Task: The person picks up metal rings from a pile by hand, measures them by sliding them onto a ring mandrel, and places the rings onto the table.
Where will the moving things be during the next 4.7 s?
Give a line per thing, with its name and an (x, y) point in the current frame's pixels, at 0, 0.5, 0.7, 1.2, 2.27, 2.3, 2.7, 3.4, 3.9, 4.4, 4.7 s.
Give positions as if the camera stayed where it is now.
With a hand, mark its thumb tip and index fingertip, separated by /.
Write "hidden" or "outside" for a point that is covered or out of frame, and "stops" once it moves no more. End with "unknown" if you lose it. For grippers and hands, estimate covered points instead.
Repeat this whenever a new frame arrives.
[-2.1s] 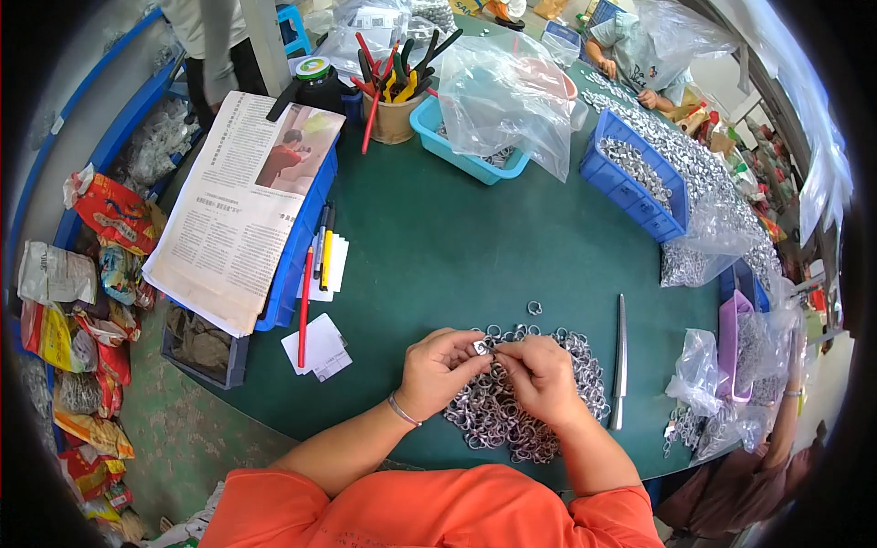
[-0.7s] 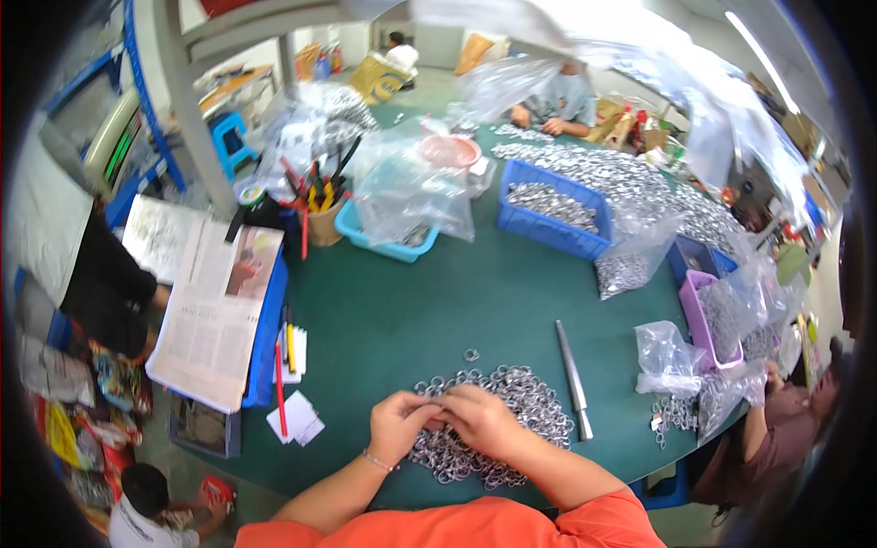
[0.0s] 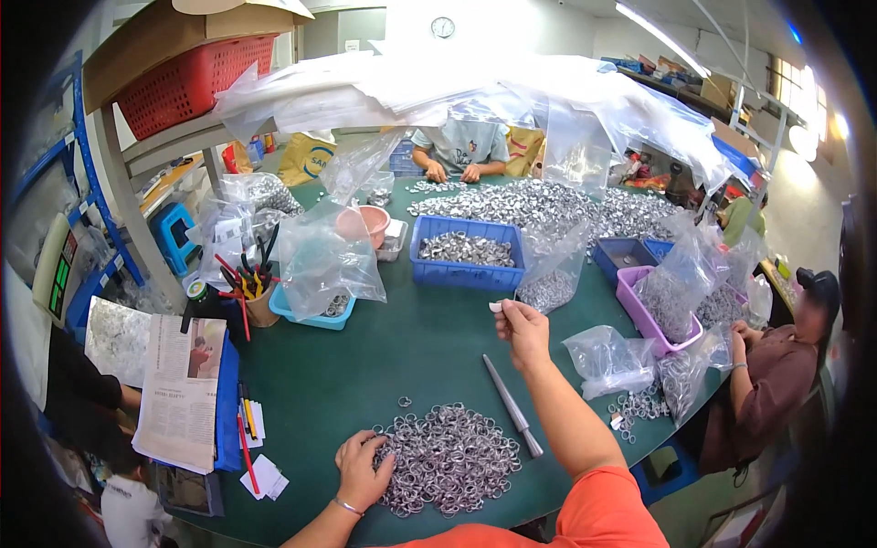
silver metal ring: (496, 307) (475, 309) (475, 309) (489, 247) hidden hidden hidden hidden hidden hidden hidden
tapered metal ring mandrel: (513, 406) (513, 406) (513, 406) (513, 406) (513, 406) (513, 406) (513, 406) (513, 406) (513, 406) (542, 396) (536, 419)
left hand: (392, 459)/(384, 441) (390, 462)/(382, 445) (391, 461)/(382, 444) (394, 462)/(383, 446) (403, 458)/(392, 441) (405, 457)/(395, 440) (407, 454)/(397, 439) (407, 444)/(403, 437) (404, 441)/(398, 443) (446, 434)/(440, 429) (421, 446)/(420, 441)
right hand: (505, 303)/(498, 304) (483, 311)/(480, 304) (481, 311)/(478, 304) (494, 243)/(494, 241) (414, 260)/(415, 246) (392, 282)/(386, 270) (276, 386)/(280, 390) (459, 366)/(458, 349) (520, 411)/(537, 405) (550, 433)/(546, 429) (542, 461)/(540, 449)

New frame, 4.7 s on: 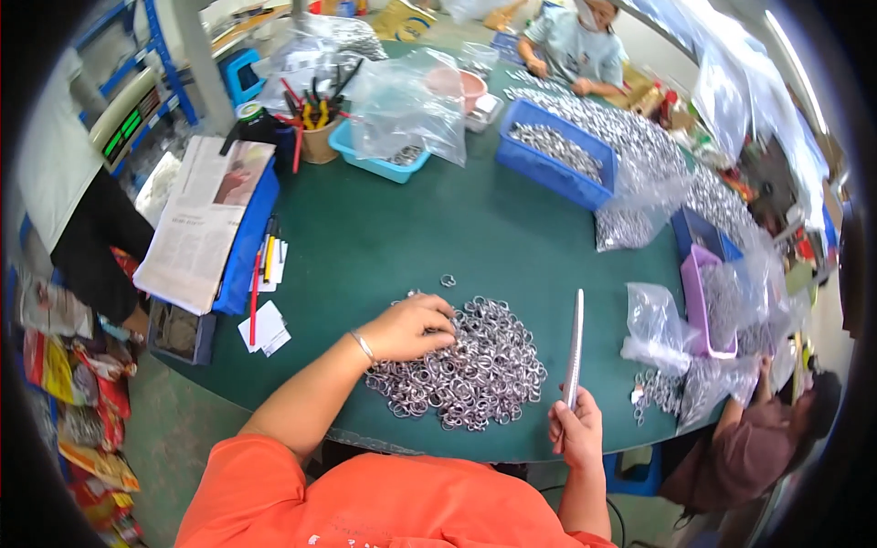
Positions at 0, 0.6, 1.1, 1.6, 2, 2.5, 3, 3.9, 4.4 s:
tapered metal ring mandrel: (574, 356) (555, 338) (500, 353) (489, 360) (489, 364) (497, 362) (491, 366) (474, 363) (465, 357)
silver metal ring: hidden (459, 293) (440, 314) (429, 313) (435, 318) (442, 314) (443, 310) (452, 345) (443, 340)
left hand: (448, 339)/(449, 332) (456, 297)/(457, 289) (426, 311)/(437, 305) (414, 313)/(431, 304) (426, 326)/(436, 310) (435, 319)/(439, 302) (427, 303)/(441, 305) (445, 355)/(452, 322) (436, 350)/(440, 318)
right hand: (560, 404)/(562, 390) (538, 390)/(545, 375) (502, 408)/(503, 385) (500, 415)/(506, 385) (500, 416)/(504, 388) (505, 414)/(509, 384) (503, 414)/(506, 384) (497, 412)/(495, 384) (498, 402)/(492, 393)

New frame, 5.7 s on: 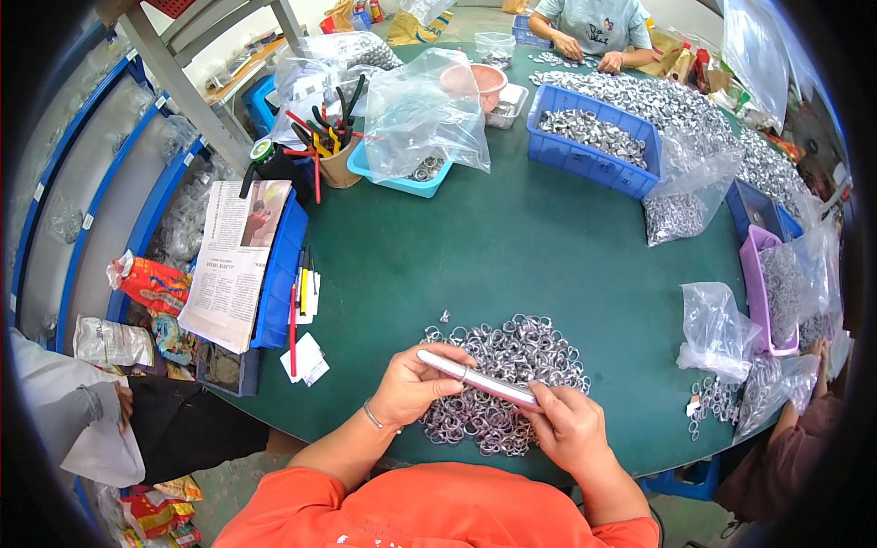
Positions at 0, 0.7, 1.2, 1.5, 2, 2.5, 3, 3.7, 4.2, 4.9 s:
tapered metal ring mandrel: (484, 382) (473, 360) (496, 341) (496, 350) (483, 343) (485, 346) (489, 346) (497, 338) stops
silver metal ring: (465, 374) (447, 352) (472, 329) (474, 334) (464, 333) (411, 294) (449, 333) (443, 315) (440, 308) (426, 295)
left hand: (459, 387)/(459, 351) (455, 366)/(454, 343) (472, 341)/(471, 320) (473, 343)/(473, 324) (461, 340)/(461, 326) (404, 299)/(410, 285) (450, 347)/(452, 323) (444, 325)/(442, 309) (429, 315)/(442, 304) (418, 298)/(423, 288)
right hand: (530, 410)/(535, 386) (535, 380)/(529, 359) (534, 374)/(539, 350) (523, 390)/(527, 364) (519, 388)/(525, 362) (518, 384)/(524, 359) (514, 387)/(524, 358) (520, 380)/(531, 350) (521, 380)/(532, 354) (531, 378)/(539, 349)

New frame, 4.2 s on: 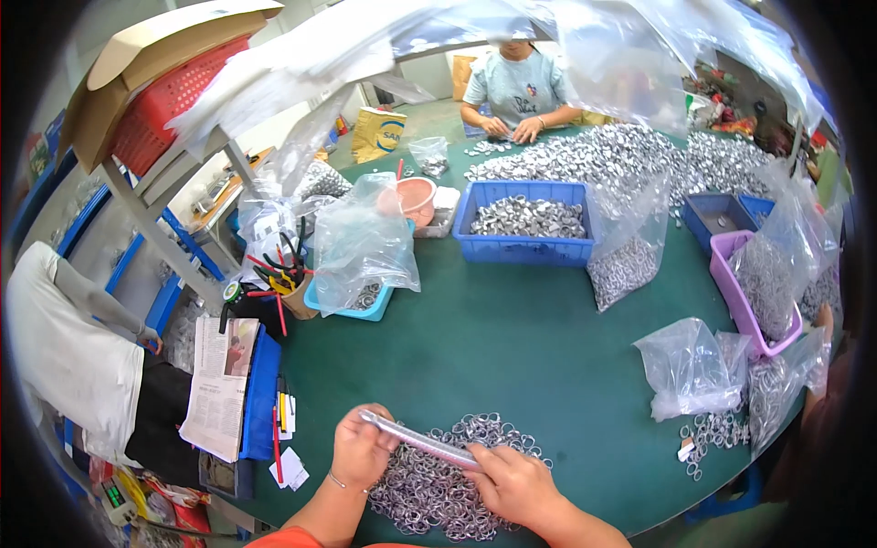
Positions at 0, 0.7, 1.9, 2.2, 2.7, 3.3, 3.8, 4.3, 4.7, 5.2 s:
tapered metal ring mandrel: (422, 441) (427, 442) (537, 405) (547, 426) stops
silver metal ring: (378, 421) (371, 410) (416, 444) (431, 476) (439, 486) stops
left hand: (368, 427)/(382, 417) (364, 413)/(367, 404) (407, 452)/(412, 448) (419, 479)/(421, 475) (431, 496)/(433, 489) (427, 493)/(428, 487) (425, 491)/(432, 487) (425, 492)/(434, 489) (426, 491)/(435, 488) (427, 500)/(428, 491)
right hand: (467, 473)/(472, 449) (478, 470)/(480, 443) (558, 428)/(561, 408) (441, 483)/(438, 470) (442, 497)/(444, 480) (444, 494)/(439, 480) (440, 497)/(440, 486) (444, 497)/(443, 489) (445, 496)/(443, 490) (447, 496)/(449, 497)

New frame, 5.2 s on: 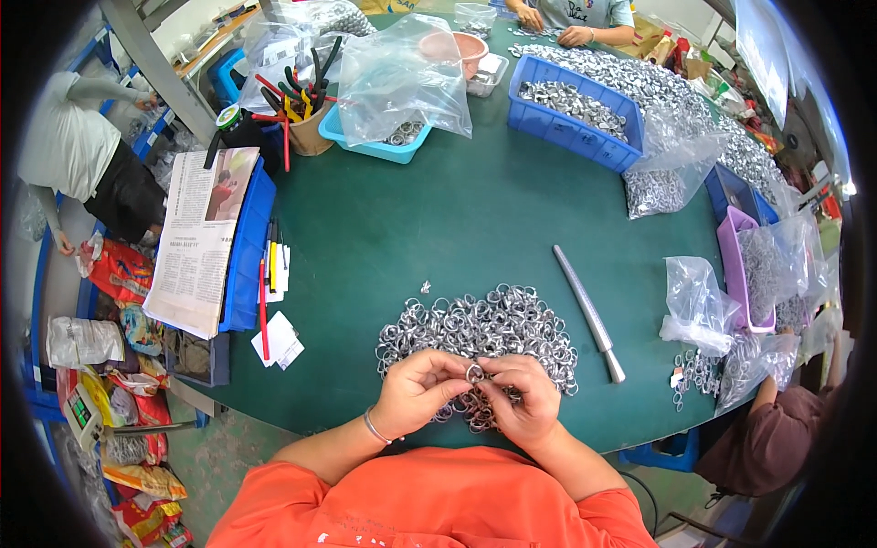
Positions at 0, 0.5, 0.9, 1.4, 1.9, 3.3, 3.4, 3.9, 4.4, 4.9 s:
tapered metal ring mandrel: (589, 314) (589, 314) (589, 314) (589, 314) (589, 314) (533, 319) (511, 333) (466, 346) (445, 359) (439, 365)
silver metal ring: (474, 373) (475, 376) (469, 371) (472, 373) (474, 371) (417, 303) (411, 303) (387, 303) (412, 336) (419, 356)
left hand: (462, 383)/(464, 371) (462, 380)/(470, 364) (453, 366)/(462, 366) (454, 367)/(465, 369) (459, 375)/(465, 359) (409, 311)/(417, 292) (403, 308)/(410, 291) (380, 310)/(383, 290) (409, 344)/(404, 311) (422, 372)/(424, 341)
right hand: (484, 378)/(495, 380) (483, 381)/(491, 378) (483, 377)/(485, 368) (479, 380)/(485, 370) (481, 380)/(489, 364) (548, 366)/(556, 341) (533, 380)/(542, 348) (512, 399)/(514, 361) (503, 402)/(500, 367) (500, 407)/(497, 372)

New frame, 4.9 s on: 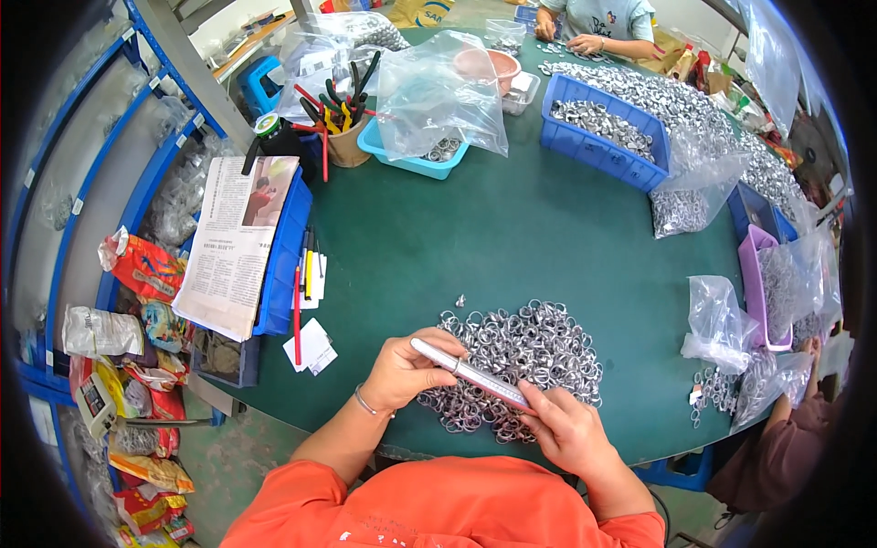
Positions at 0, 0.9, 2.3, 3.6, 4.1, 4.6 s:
tapered metal ring mandrel: (474, 375) (478, 374) (579, 260) (549, 296) (537, 307) (562, 311)
silver metal ring: (456, 366) (449, 358) (422, 234) stops
left hand: (455, 382)/(459, 352) (449, 372)/(452, 349) (432, 242)/(424, 230) (492, 368)/(494, 361) (492, 379)/(501, 354) (491, 383)/(493, 352)
right hand: (527, 418)/(527, 384) (531, 415)/(528, 384) (574, 325)/(590, 291) (511, 385)/(533, 343) (513, 385)/(533, 349) (534, 385)/(554, 350)

